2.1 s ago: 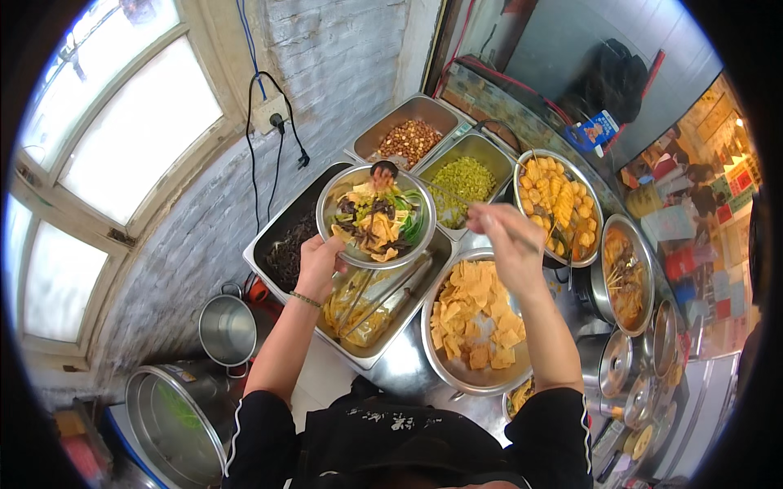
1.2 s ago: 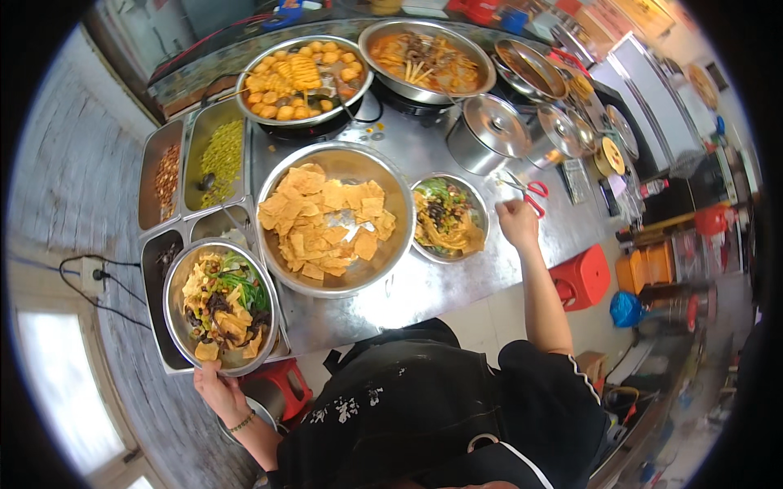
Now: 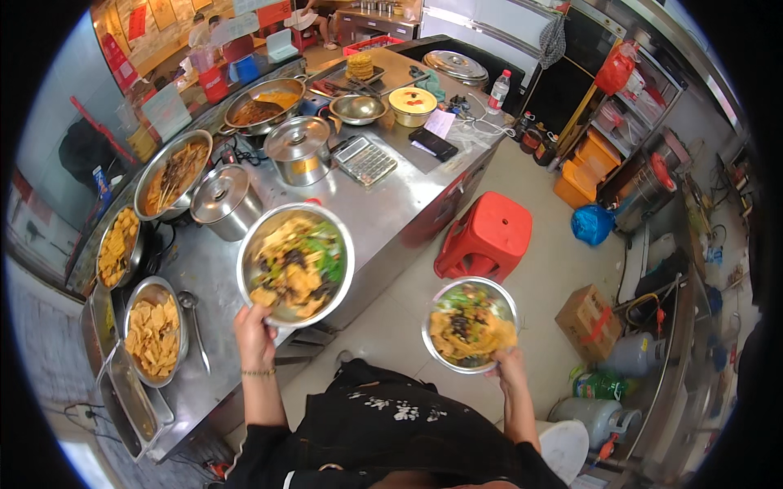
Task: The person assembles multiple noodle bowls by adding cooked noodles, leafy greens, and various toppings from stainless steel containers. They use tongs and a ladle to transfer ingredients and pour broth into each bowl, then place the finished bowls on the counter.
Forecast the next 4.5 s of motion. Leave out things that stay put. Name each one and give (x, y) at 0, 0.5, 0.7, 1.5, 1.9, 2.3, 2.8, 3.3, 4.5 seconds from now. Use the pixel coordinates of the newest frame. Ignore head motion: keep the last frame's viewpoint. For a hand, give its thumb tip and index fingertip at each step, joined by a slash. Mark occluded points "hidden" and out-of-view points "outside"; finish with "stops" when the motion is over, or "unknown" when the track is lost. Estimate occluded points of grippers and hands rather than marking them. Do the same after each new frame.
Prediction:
steel bowl of noodles with leafy greens: (295, 264) (474, 175) (539, 162) (557, 144) (551, 108) (525, 86) (498, 67) (455, 50) (417, 63)
steel bowl of noodles with tofu skin and scallions: (471, 324) (572, 289) (599, 300) (622, 195) (608, 149) (562, 90) (481, 53) (405, 53) (399, 41)
left hand: (267, 302)/(267, 300) (449, 186)/(452, 186) (518, 167)/(520, 168) (556, 149)/(557, 148) (549, 114)/(550, 115) (528, 94)/(528, 95) (507, 77)/(506, 76) (469, 58)/(467, 57) (434, 67)/(436, 70)
right hand: (496, 352)/(491, 345) (580, 323)/(578, 320) (601, 328)/(599, 328) (632, 215)/(629, 217) (620, 166)/(617, 167) (574, 100)/(572, 100) (494, 54)/(493, 56) (421, 51)/(418, 53) (389, 80)/(386, 90)

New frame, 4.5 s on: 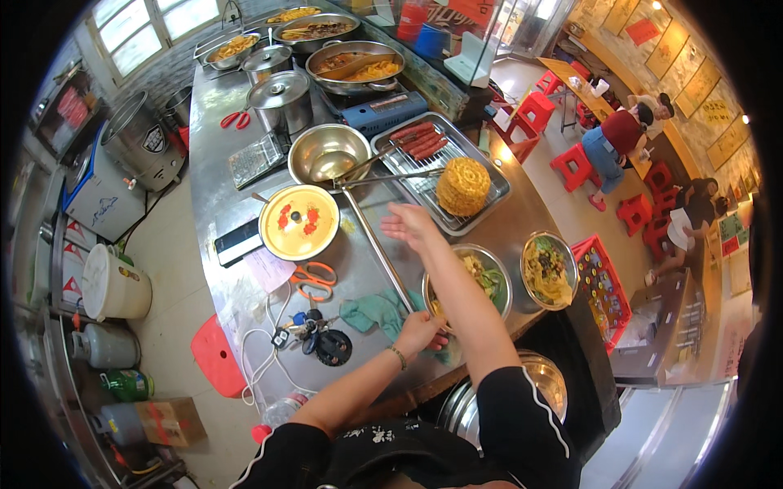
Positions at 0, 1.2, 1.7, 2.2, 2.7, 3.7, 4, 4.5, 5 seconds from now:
round golden fried cake: (466, 180) (466, 180) (466, 180) (466, 180) (459, 173) (552, 219) (557, 274) stops
steel serving tongs: (389, 165) (533, 244) (527, 239) (512, 230) (504, 226) (572, 288) (570, 330) (561, 312) (480, 270)
left hand: (445, 316)/(445, 322) (438, 316)/(436, 322) (419, 390)/(417, 391) (381, 409)/(380, 410) (377, 405)/(377, 406) (379, 403)/(379, 404) (385, 410)/(384, 409) (385, 410)/(383, 409) (385, 404)/(384, 404)
right hand: (389, 203)/(388, 207) (531, 280)/(541, 247) (523, 247)/(518, 265) (508, 230)/(507, 247) (502, 232)/(500, 241) (570, 300)/(567, 292) (569, 339)/(565, 337) (554, 341)/(568, 328) (474, 303)/(484, 282)

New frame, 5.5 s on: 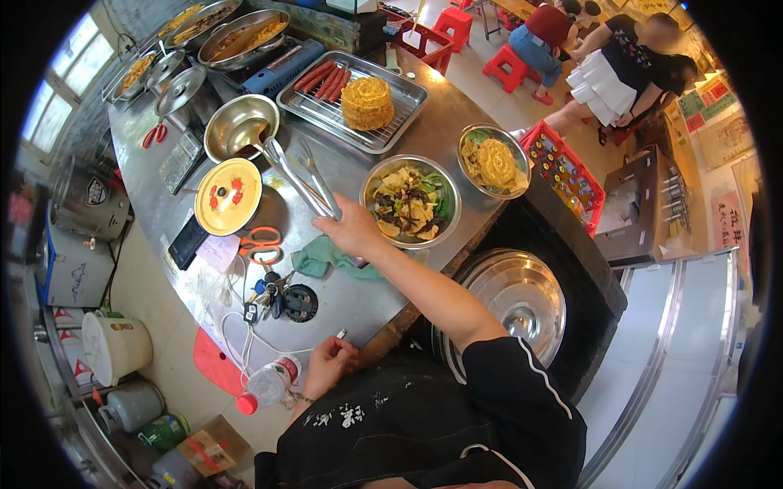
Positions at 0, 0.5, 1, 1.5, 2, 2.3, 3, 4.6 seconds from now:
round golden fried cake: (495, 160) (495, 160) (496, 159) (490, 155) (490, 153) (500, 145) (498, 149) (496, 150)
steel serving tongs: (308, 183) (513, 208) (520, 230) (519, 222) (513, 213) (520, 207) stops
right hand: (316, 222)/(326, 205) (508, 219)/(505, 219) (521, 234)/(516, 244) (518, 227)/(514, 236) (511, 220)/(507, 223) (517, 214)/(513, 213) (514, 211)/(511, 214) (517, 212)/(514, 220)

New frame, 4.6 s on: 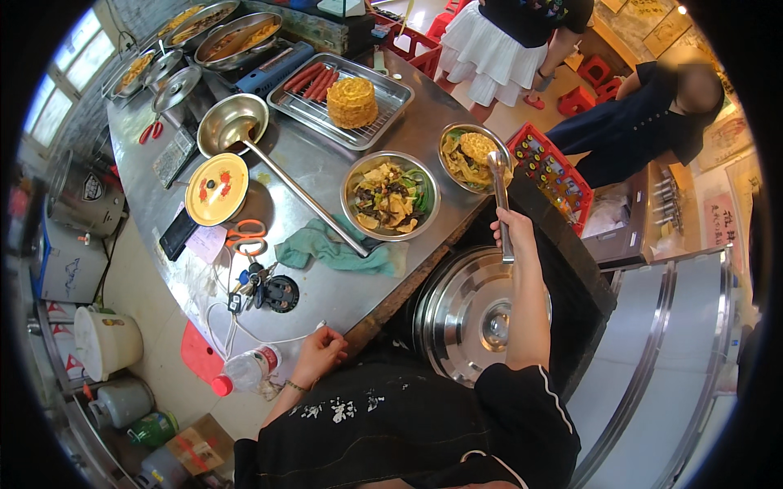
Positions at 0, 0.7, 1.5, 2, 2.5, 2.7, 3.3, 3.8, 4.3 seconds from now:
round golden fried cake: (478, 148) (486, 142) (481, 151) (477, 158) (476, 157) (480, 152) (378, 191) stops
steel serving tongs: (502, 204) (506, 200) (505, 210) (502, 218) (497, 221) (499, 217) (443, 244) (349, 190) (293, 136)
left hand: (343, 338)/(341, 339) (341, 338)/(340, 340) (343, 339)/(342, 340) (341, 338)/(342, 340) (343, 339)/(342, 340) (342, 339)/(342, 340) (342, 339)/(342, 340) (357, 330)/(357, 332) (348, 324)/(350, 326)
right hand: (498, 208)/(496, 216) (502, 206)/(500, 211) (503, 215)/(501, 221) (501, 222)/(499, 232) (498, 224)/(493, 232) (497, 223)/(493, 230) (448, 261)/(444, 256) (368, 239)/(375, 215) (288, 159)/(323, 137)

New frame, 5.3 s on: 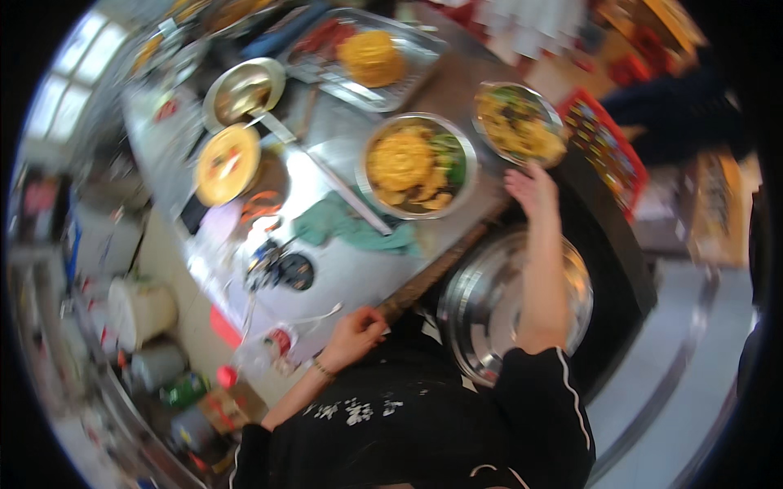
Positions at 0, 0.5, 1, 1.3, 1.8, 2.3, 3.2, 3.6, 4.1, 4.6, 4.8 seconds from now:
steel bowl of noodles with tofu skin and scallions: (519, 123) (542, 181) (331, 425) (224, 432) (154, 391) (115, 325) (109, 180) (119, 131) (126, 113) (134, 114) (136, 115)
left hand: (383, 324)/(383, 325) (358, 369)/(356, 369) (289, 441)/(295, 431) (234, 440)/(235, 428) (166, 406)/(167, 397) (112, 343)/(114, 339) (101, 198)/(105, 195) (113, 147)/(118, 145) (123, 130)/(129, 127) stops
right hand: (531, 159)/(519, 166) (565, 214)/(563, 216) (379, 432)/(382, 432) (256, 422)/(261, 421) (166, 377)/(173, 374) (205, 288)/(232, 285) (170, 166)/(180, 163) (139, 114)/(147, 110) (127, 83)/(134, 82) stops

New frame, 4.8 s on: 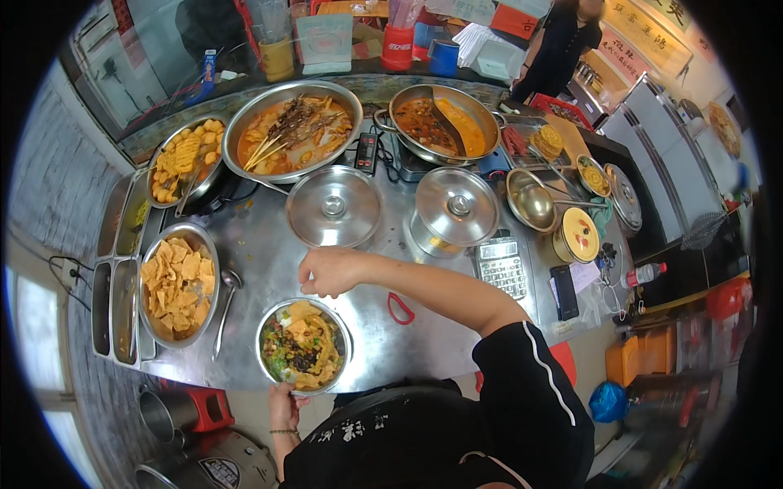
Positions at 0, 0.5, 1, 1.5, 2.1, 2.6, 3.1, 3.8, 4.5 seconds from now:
steel bowl of noodles with tofu skin and scallions: (303, 346) (286, 340) (285, 334) (306, 289) (286, 334) (290, 336) (276, 342) (358, 292) (438, 181)
long steel tongs: (130, 313) (130, 313) (130, 313) (141, 312) (164, 289) (195, 299) (323, 149) (494, 128) (487, 126)
broth-soaked tofu skin piece: hidden hidden hidden hidden hidden hidden (249, 114) (492, 117) (479, 111)
left hand: (292, 383)/(294, 373) (273, 371)/(274, 357) (275, 362)/(274, 346) (307, 357)/(290, 336) (278, 362)/(280, 348) (278, 362)/(281, 350) (264, 379)/(262, 366) (341, 356)/(334, 340) (408, 214)/(404, 205)
right hand: (308, 290)/(311, 286) (211, 247)/(220, 250) (159, 323)/(164, 318) (138, 354)/(134, 352) (169, 296)/(165, 286) (217, 298)/(205, 270) (359, 207)/(358, 161) (526, 144)/(526, 135) (515, 138)/(512, 134)

